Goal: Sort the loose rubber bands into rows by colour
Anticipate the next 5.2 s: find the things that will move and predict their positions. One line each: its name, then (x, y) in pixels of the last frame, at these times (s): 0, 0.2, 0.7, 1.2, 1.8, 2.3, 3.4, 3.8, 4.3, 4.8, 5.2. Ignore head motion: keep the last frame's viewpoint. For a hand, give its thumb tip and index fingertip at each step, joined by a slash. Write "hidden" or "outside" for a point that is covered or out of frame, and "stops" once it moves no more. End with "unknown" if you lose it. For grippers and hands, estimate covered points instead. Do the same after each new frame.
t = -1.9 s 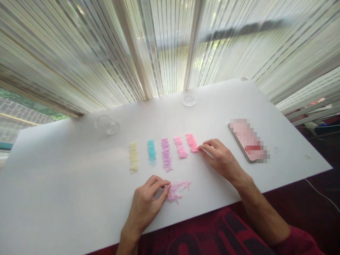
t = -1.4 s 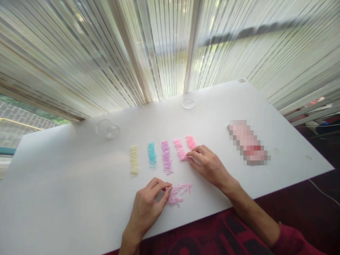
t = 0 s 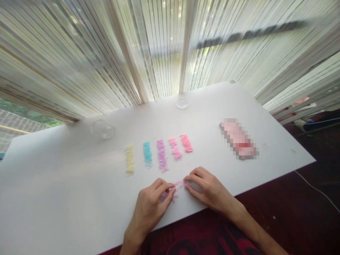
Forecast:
pink rubber band: hidden (177, 186) (181, 187) (179, 156) hidden hidden hidden hidden hidden hidden hidden
pink rubber band: hidden (183, 184) (189, 184) (191, 179) (184, 175) (182, 175) (191, 154) hidden hidden hidden hidden
pink rubber band: hidden hidden hidden hidden hidden hidden hidden hidden (181, 183) (182, 182) (193, 159)
left hand: (172, 190)/(175, 188) (176, 189)/(177, 189) (178, 187)/(180, 190) (177, 156)/(178, 156) (180, 177)/(183, 177) (177, 178)/(179, 178) (171, 180)/(173, 180) (165, 190)/(169, 189) (169, 189)/(172, 189) (176, 186)/(177, 183) (177, 186)/(178, 184)
right hand: (188, 185)/(183, 183) (186, 185)/(184, 186) (194, 183)/(191, 184) (196, 177)/(194, 178) (190, 175)/(189, 175) (187, 175)/(186, 175) (195, 155)/(193, 155) (191, 168)/(186, 166) (185, 182)/(184, 184) (186, 181)/(184, 185) (198, 159)/(196, 161)

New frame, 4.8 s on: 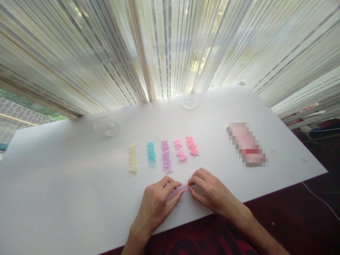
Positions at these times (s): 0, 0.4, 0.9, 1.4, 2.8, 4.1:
pink rubber band: (187, 186) (199, 163) (197, 160) hidden hidden hidden
pink rubber band: hidden hidden hidden hidden (181, 184) (184, 159)
left hand: (180, 190)/(182, 187) (182, 190)/(183, 188) (179, 191)/(180, 190) (171, 189)/(175, 189) (177, 189)/(180, 187) (170, 175)/(172, 177)
right hand: (191, 186)/(189, 190) (203, 163)/(201, 166) (201, 163)/(198, 164) (195, 177)/(191, 177) (186, 185)/(185, 188) (188, 161)/(185, 161)

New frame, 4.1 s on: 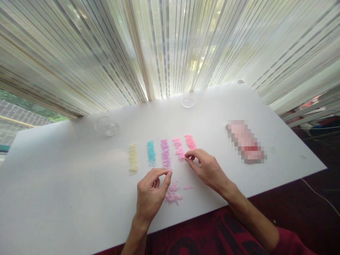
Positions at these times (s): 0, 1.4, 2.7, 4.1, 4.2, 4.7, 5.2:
pink rubber band: (173, 171) (182, 166) hidden hidden hidden hidden hidden
left hand: (170, 173)/(171, 175) (179, 175)/(179, 172) (177, 188)/(178, 182) (163, 198)/(167, 194) (163, 199)/(168, 195) stops
right hand: (187, 159)/(184, 159) (187, 166)/(183, 166) (191, 170)/(188, 173) (178, 197)/(175, 199) (176, 199)/(173, 201) (172, 198)/(171, 200) (173, 197)/(171, 201)

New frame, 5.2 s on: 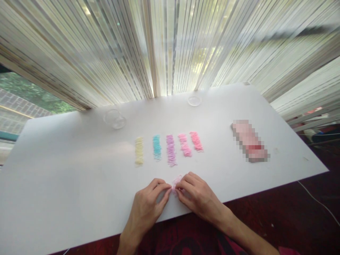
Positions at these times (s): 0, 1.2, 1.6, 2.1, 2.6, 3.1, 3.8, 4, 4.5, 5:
pink rubber band: hidden (179, 180) (181, 178) (204, 150) hidden hidden hidden hidden hidden hidden
pink rubber band: hidden hidden (175, 179) (174, 179) (189, 162) (188, 158) hidden hidden hidden hidden
pink rubber band: hidden hidden hidden hidden hidden hidden hidden hidden (176, 177) (192, 158)
left hand: (168, 189)/(172, 189) (173, 186)/(172, 179) (173, 185)/(174, 183) (170, 183)/(171, 181) (185, 164)/(187, 162) (164, 186)/(166, 184) (166, 180)/(168, 177) (167, 179)/(168, 179) (169, 181)/(171, 182) (167, 184)/(169, 183)
right hand: (177, 189)/(176, 193) (183, 181)/(181, 183) (185, 180)/(183, 182) (207, 150)/(206, 152) (204, 164)/(200, 163) (194, 164)/(187, 160) (193, 167)/(188, 163) (192, 172)/(185, 169) (179, 181)/(176, 176) (196, 158)/(194, 159)

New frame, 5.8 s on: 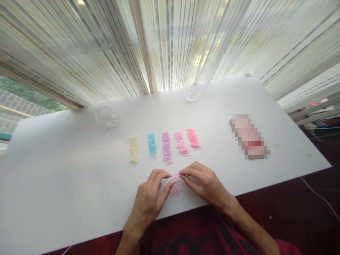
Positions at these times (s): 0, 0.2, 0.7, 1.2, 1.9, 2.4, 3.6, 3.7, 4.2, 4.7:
pink rubber band: (177, 174) (199, 149) (197, 150) hidden hidden hidden hidden hidden hidden hidden
pink rubber band: hidden hidden hidden hidden (173, 183) (168, 182) (187, 154) hidden hidden hidden
pink rubber band: hidden hidden hidden hidden (165, 184) (163, 184) (166, 179) (168, 179) (170, 176) (171, 174)
pink rubber band: hidden hidden hidden hidden hidden hidden hidden hidden (178, 170) (189, 152)
left hand: (170, 181)/(171, 179) (165, 180)/(168, 178) (165, 184)/(167, 182) (174, 193)/(177, 189) (162, 189)/(164, 186) (160, 189)/(163, 186) (162, 183)/(165, 182) (164, 182)/(167, 182) (168, 179)/(169, 179) (168, 175)/(169, 175)
right hand: (183, 175)/(180, 175) (202, 152)/(198, 151) (202, 157)/(197, 154) (184, 184)/(181, 185) (178, 187)/(174, 185) (172, 188)/(168, 185) (192, 157)/(187, 158) (186, 170)/(183, 166) (181, 170)/(180, 172) (192, 154)/(189, 152)

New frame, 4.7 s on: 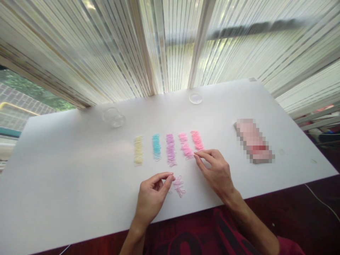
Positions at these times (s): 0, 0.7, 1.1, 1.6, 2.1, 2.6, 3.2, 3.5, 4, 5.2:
pink rubber band: (174, 175) (179, 172) (188, 157) hidden hidden hidden hidden hidden hidden hidden
purple rubber band: hidden hidden hidden hidden (174, 184) (178, 180) (173, 164) (172, 165) hidden hidden
left hand: (171, 177)/(172, 176) (178, 174)/(182, 174) (156, 190)/(158, 187) (163, 192)/(166, 192) (168, 189)/(171, 188) (173, 184)/(175, 182) (168, 166)/(167, 164) (163, 164)/(162, 160) (172, 184)/(175, 182) (168, 187)/(172, 184)
right hand: (196, 156)/(193, 154) (183, 174)/(181, 172) (192, 157)/(188, 158) (187, 177)/(183, 175) (179, 186)/(176, 186) (182, 182)/(180, 181) (180, 165)/(177, 166) (193, 170)/(189, 170) (183, 185)/(180, 184) (180, 186)/(176, 185)

